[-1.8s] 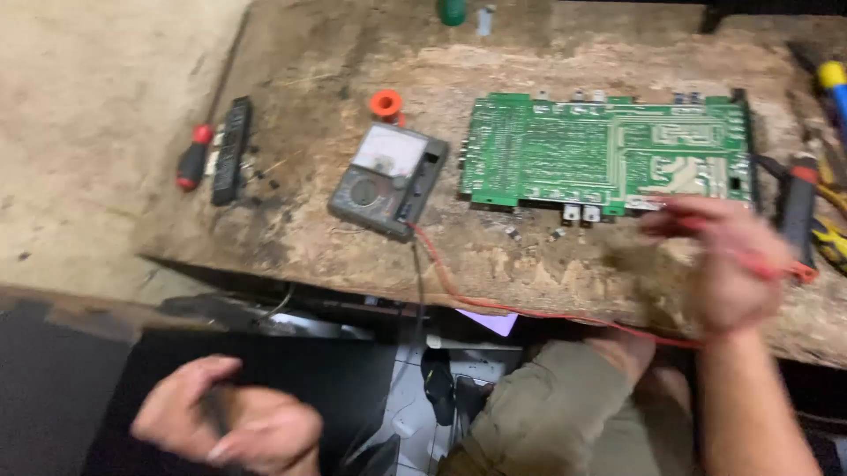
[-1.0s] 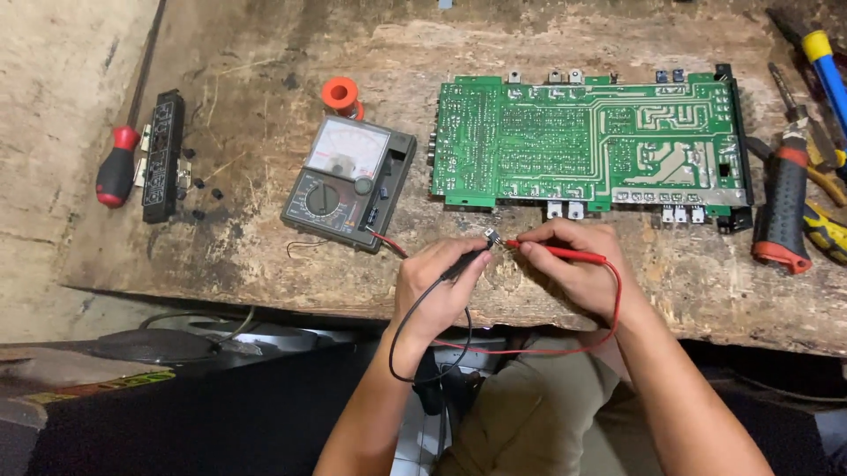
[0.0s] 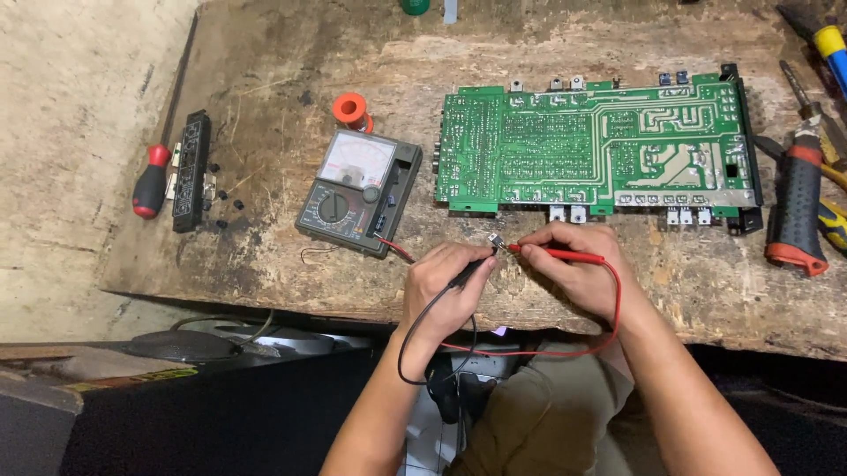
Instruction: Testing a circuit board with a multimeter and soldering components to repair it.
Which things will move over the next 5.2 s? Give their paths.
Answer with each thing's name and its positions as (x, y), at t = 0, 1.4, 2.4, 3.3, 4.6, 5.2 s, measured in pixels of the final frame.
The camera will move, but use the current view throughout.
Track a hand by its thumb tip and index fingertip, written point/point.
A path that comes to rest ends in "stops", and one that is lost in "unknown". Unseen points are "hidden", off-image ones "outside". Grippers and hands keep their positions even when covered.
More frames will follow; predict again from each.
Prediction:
black multimeter probe: (467, 271) (467, 272) (468, 270) (472, 265) (481, 260) (506, 260)
red multimeter probe: (561, 254) (562, 252) (563, 252) (563, 253) (594, 249) (601, 255)
left hand: (492, 258)/(492, 258) (492, 259)/(493, 257) (493, 258)/(494, 255) (495, 258)/(496, 251) (502, 260)/(502, 248) (524, 259)/(527, 246)
right hand: (525, 247)/(520, 247) (529, 248)/(524, 248) (529, 249)/(525, 247) (528, 249)/(523, 249) (550, 235)/(542, 236) (568, 237)/(559, 242)

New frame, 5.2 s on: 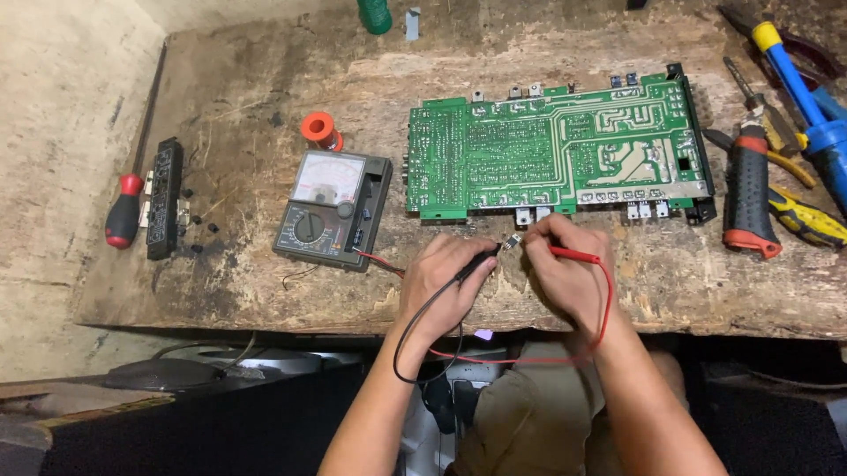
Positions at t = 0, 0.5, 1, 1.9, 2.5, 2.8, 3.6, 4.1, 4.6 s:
right hand: (533, 237)/(525, 243) (518, 238)/(513, 240) (509, 241)/(504, 242) stops

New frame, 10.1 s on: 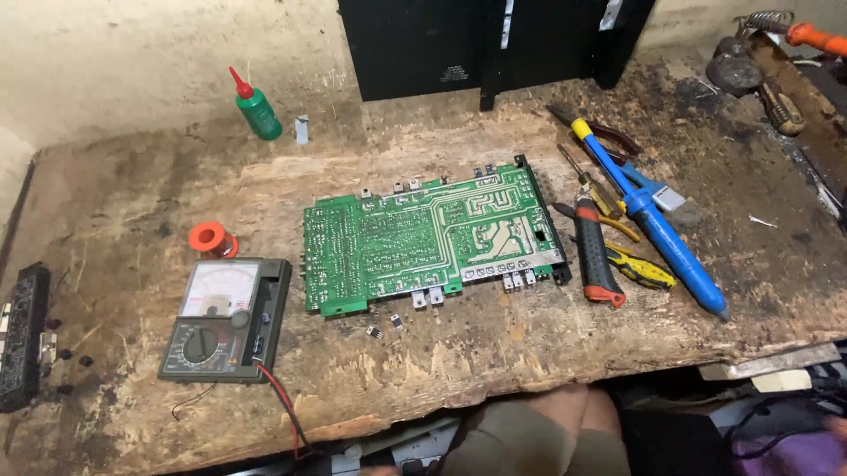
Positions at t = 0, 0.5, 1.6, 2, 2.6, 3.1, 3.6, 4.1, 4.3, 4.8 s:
red and black utility knife: (593, 249) (593, 249) (596, 246) (594, 244) (594, 246) (596, 238) (650, 308) (661, 300) (582, 285) (526, 298)

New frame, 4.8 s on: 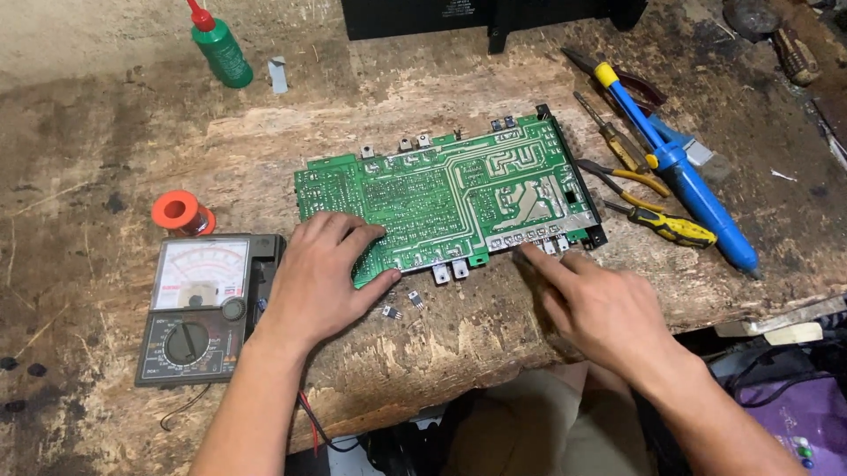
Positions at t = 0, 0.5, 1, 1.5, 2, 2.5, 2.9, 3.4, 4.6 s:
red and black utility knife: (556, 271) (581, 256) (609, 240) (619, 213) (621, 210) (622, 209) (630, 207) (642, 200) (699, 213)
left hand: (400, 276)/(382, 234) (399, 276)/(381, 233) (395, 275)/(382, 238) (393, 276)/(381, 237) (393, 276)/(381, 237) (393, 276)/(381, 236) (394, 276)/(382, 236) (393, 275)/(381, 236) (386, 332)/(389, 317)
right hand: (543, 293)/(528, 239) (538, 295)/(523, 243) (546, 240)/(531, 224) (536, 238)/(532, 244) (538, 231)/(529, 244) (542, 232)/(531, 246) (549, 232)/(535, 244) (612, 198)/(605, 184) (748, 245)/(741, 220)

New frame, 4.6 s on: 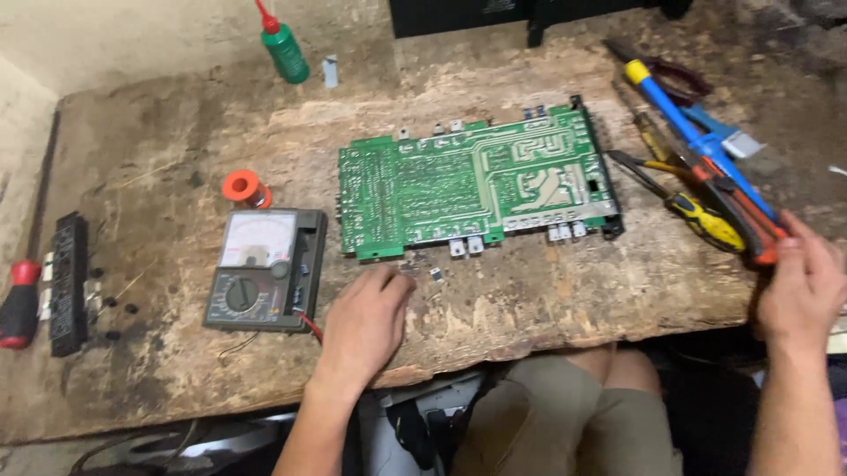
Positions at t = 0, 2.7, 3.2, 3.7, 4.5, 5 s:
red and black utility knife: (736, 209) (715, 196) stops
blue and yellow desoldering pump: (704, 145) hidden hidden (422, 277) (414, 115) (420, 116)
orange soldering iron: outside outside outside outside (745, 171) (715, 188)
right hand: (790, 243)/(785, 218) outside outside unknown

